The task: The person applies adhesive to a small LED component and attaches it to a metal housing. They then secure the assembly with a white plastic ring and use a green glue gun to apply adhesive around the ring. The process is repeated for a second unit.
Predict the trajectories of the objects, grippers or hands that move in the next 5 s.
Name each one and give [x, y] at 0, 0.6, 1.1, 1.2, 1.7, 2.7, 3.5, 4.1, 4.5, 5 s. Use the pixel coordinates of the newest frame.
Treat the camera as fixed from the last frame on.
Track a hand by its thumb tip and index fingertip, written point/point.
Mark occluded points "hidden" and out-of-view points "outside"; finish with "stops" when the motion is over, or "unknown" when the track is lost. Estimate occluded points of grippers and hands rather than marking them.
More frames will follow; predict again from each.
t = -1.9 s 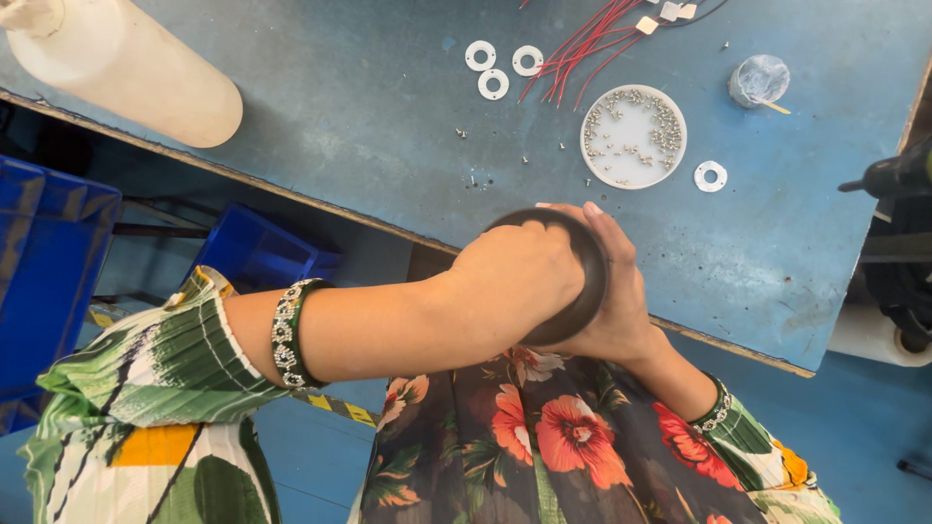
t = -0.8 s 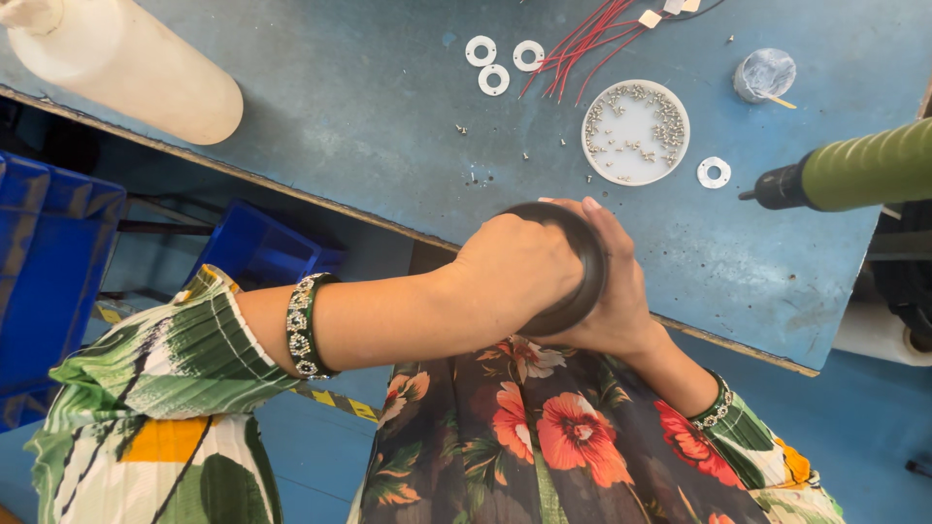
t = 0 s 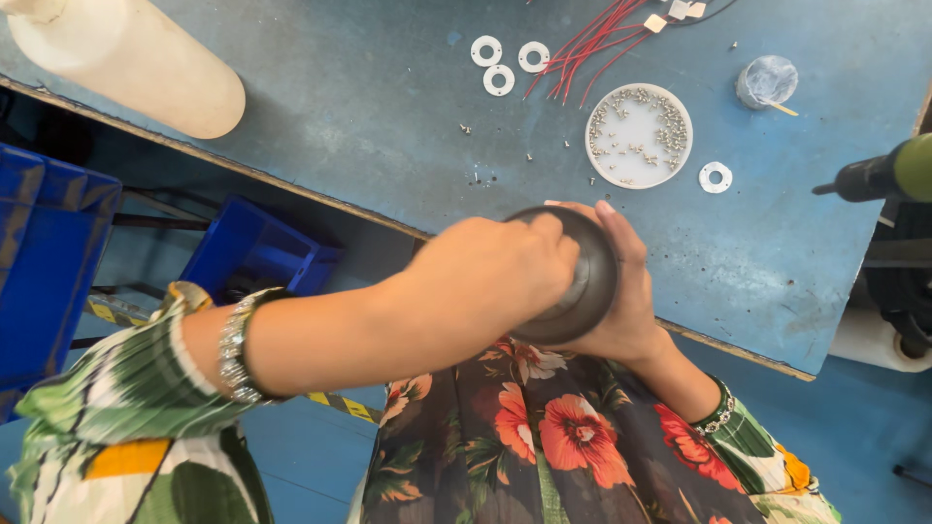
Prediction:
round dark metal lamp housing: [556, 274] [553, 275] [553, 275] [554, 274] [554, 273] [541, 265] [542, 248] [544, 251] stops
left hand: [517, 285]/[533, 259] [516, 302]/[529, 288] [525, 297]/[535, 283] [523, 299]/[532, 285] [521, 282]/[538, 260] [539, 283]/[551, 262] [516, 275]/[527, 259] [512, 275]/[526, 261] [534, 242]/[535, 221] [486, 88]/[483, 72]
right hand: [515, 334]/[607, 211] [513, 339]/[606, 210] [510, 336]/[608, 209] [512, 337]/[607, 211] [515, 331]/[607, 207] [506, 326]/[592, 204] [504, 304]/[594, 195] [504, 307]/[593, 196] [504, 310]/[590, 202] [547, 312]/[631, 228]

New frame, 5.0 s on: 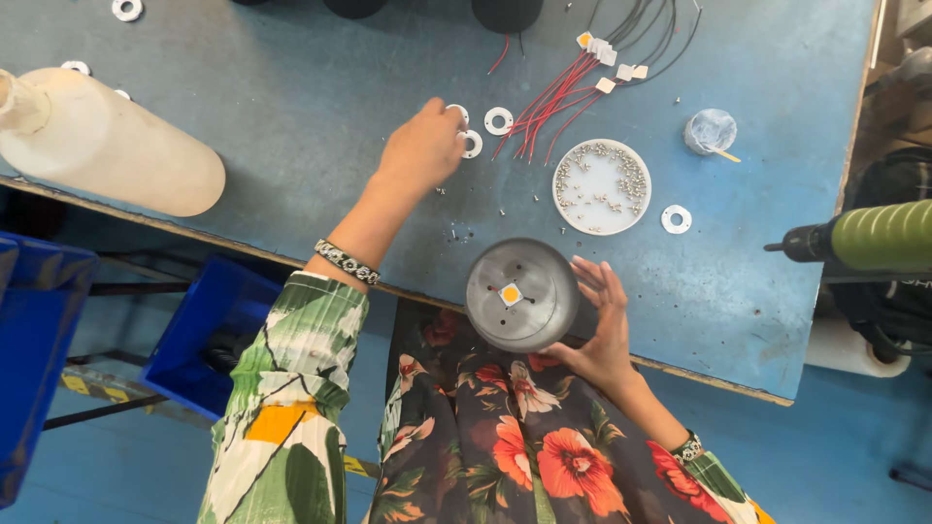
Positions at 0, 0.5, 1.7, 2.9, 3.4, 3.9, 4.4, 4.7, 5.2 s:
white plastic ring: [469, 144] [479, 141] [482, 153] [623, 261] hidden hidden hidden [568, 266] [550, 276]
square yellow LED chip: [510, 294] [514, 294] [516, 298] hidden hidden hidden hidden [517, 288] [530, 292]
left hand: [463, 143]/[459, 129] [482, 154]/[467, 120] [461, 163]/[470, 137] [527, 293]/[537, 246] [502, 294]/[514, 281] [502, 297]/[517, 281] [502, 294]/[519, 277] [502, 347]/[510, 300] [513, 389]/[503, 309]
right hand: [535, 346]/[604, 262] [545, 325]/[606, 260] [563, 326]/[603, 269] [549, 317]/[586, 259] [555, 313]/[593, 261] [554, 316]/[591, 263] [554, 316]/[592, 262] [558, 316]/[593, 264] [563, 319]/[595, 270]

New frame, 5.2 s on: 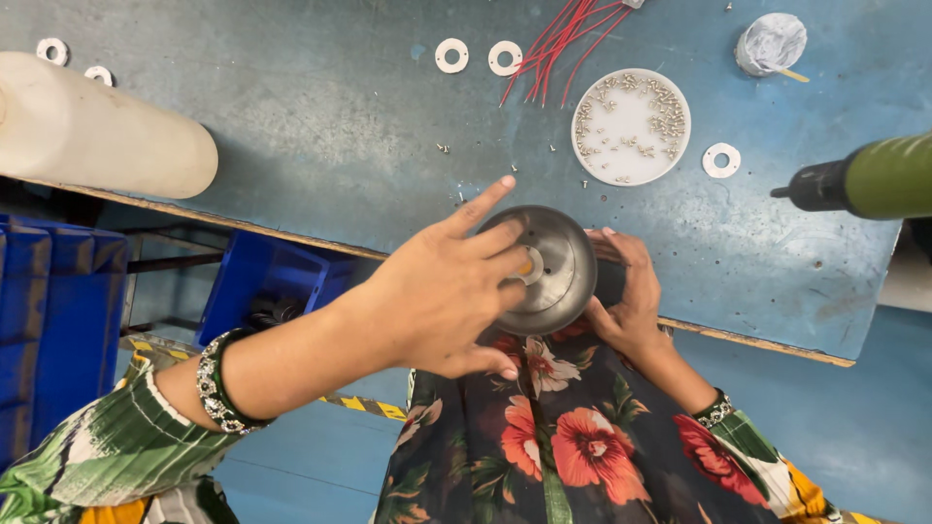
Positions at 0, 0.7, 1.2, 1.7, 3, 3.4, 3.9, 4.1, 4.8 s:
round dark metal lamp housing: [536, 271] [545, 284] [544, 283] [540, 275] [538, 274] [541, 269] [534, 267] [518, 259] [518, 259]
green electric screwdriver: [874, 179] [874, 179] [874, 179] [874, 179] [874, 179] [874, 179] [874, 179] [874, 179] outside
left hand: [508, 376]/[496, 287] [502, 359]/[505, 282] [496, 325]/[507, 280] [490, 309]/[504, 283] [489, 316]/[491, 293] [489, 310]/[493, 294] [493, 299]/[500, 281] [485, 324]/[515, 286] [597, 144]/[599, 133]
right hand: [575, 286]/[609, 230] [576, 285]/[610, 231] [573, 284]/[610, 230] [589, 286]/[622, 229] [568, 346]/[566, 306] [568, 344]/[561, 298] [555, 345]/[555, 294] [567, 352]/[564, 292] outside

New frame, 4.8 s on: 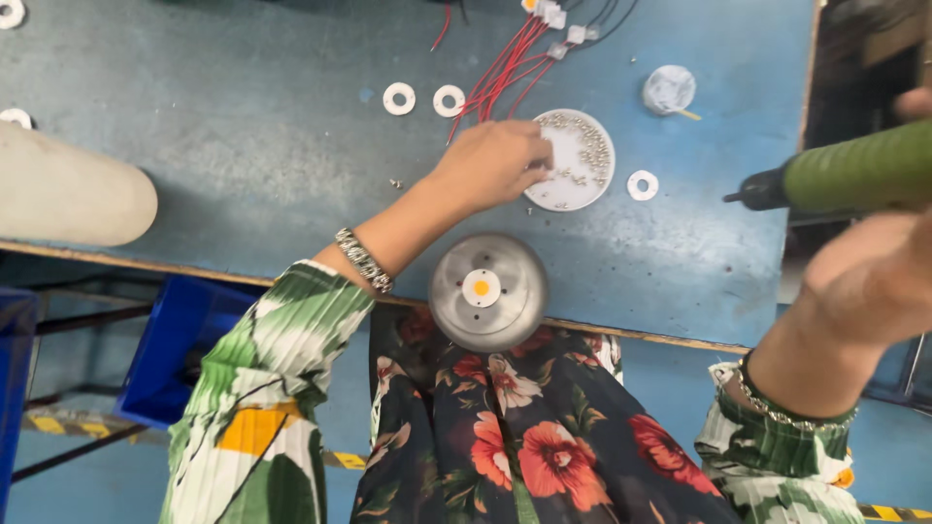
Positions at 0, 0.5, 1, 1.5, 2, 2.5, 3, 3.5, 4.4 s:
green electric screwdriver: [856, 172] [843, 214] [741, 146] [713, 130] [708, 135] [682, 193] [684, 207] [664, 228] [656, 226]
left hand: [541, 176]/[541, 167] [533, 155]/[533, 142] [476, 181]/[481, 172] [484, 190]/[490, 185] [485, 193]/[504, 174] [486, 353]/[465, 290] [481, 356]/[473, 303] [441, 314]/[452, 305] [447, 320]/[449, 297]
right hand: [920, 257]/[891, 177] outside/[884, 158] outside/[816, 54] [917, 236]/[755, 60] [914, 241]/[748, 60] [914, 260]/[748, 151] [894, 279]/[721, 152] [794, 285]/[614, 205] [826, 278]/[623, 201]

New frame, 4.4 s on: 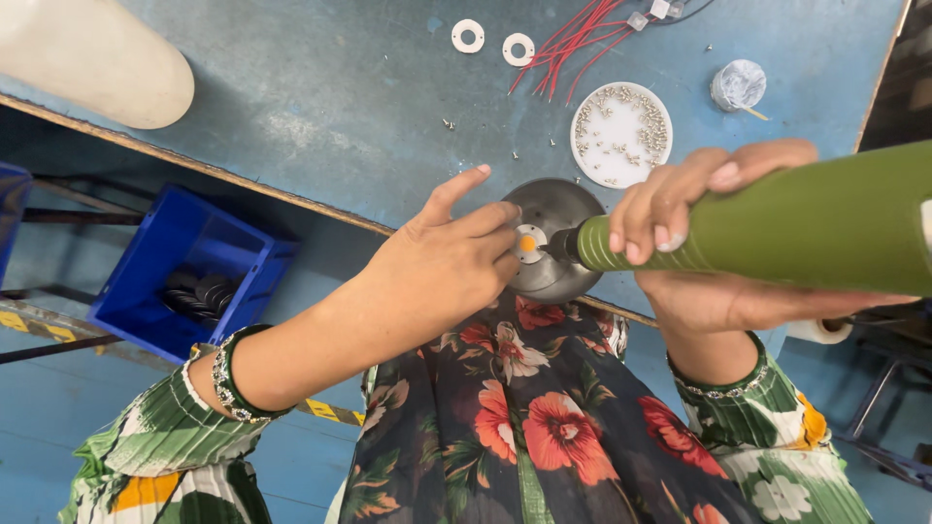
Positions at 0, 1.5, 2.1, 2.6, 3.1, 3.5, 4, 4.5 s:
green electric screwdriver: [765, 229] [754, 190] [756, 199] [751, 183] [734, 127] [748, 141] [868, 238] [869, 317]
left hand: [492, 289]/[499, 266] [507, 321]/[504, 276] [509, 302]/[505, 271] [510, 288]/[507, 268] [510, 301]/[505, 271] [509, 305]/[505, 272] [553, 290]/[559, 238] [554, 186]/[562, 181]
right hand: outside/[727, 197] [889, 265]/[696, 166] [920, 265]/[714, 163] [909, 242]/[699, 154] [877, 176]/[654, 141] [891, 203]/[689, 130] outside/[908, 195] [925, 387]/[801, 282]

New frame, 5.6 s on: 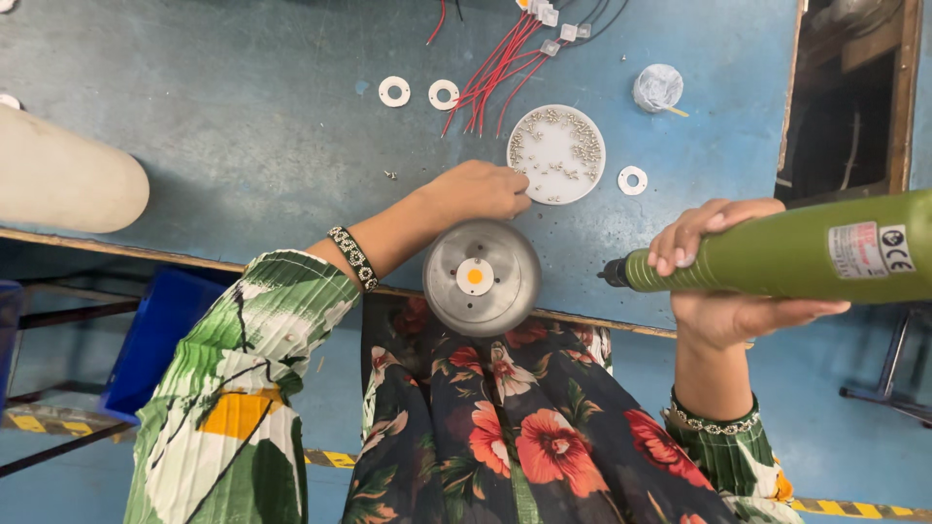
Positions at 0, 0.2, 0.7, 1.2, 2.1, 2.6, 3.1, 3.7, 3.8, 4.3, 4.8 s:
green electric screwdriver: [783, 255] [782, 247] [696, 179] [691, 188] [685, 281] [685, 298] [682, 302] [678, 306] [677, 306] stops
left hand: [511, 212]/[511, 205] [509, 186]/[506, 176] [471, 211]/[474, 192] [473, 223]/[472, 182] [445, 340]/[465, 279] [448, 299]/[452, 289] [462, 303]/[462, 297] stops
right hand: [850, 315]/[719, 242] [870, 308]/[722, 238] [930, 243]/[802, 112] outside/[780, 155] [882, 342]/[706, 253] [853, 363]/[663, 282] [864, 364]/[677, 278] [853, 372]/[670, 285] stops

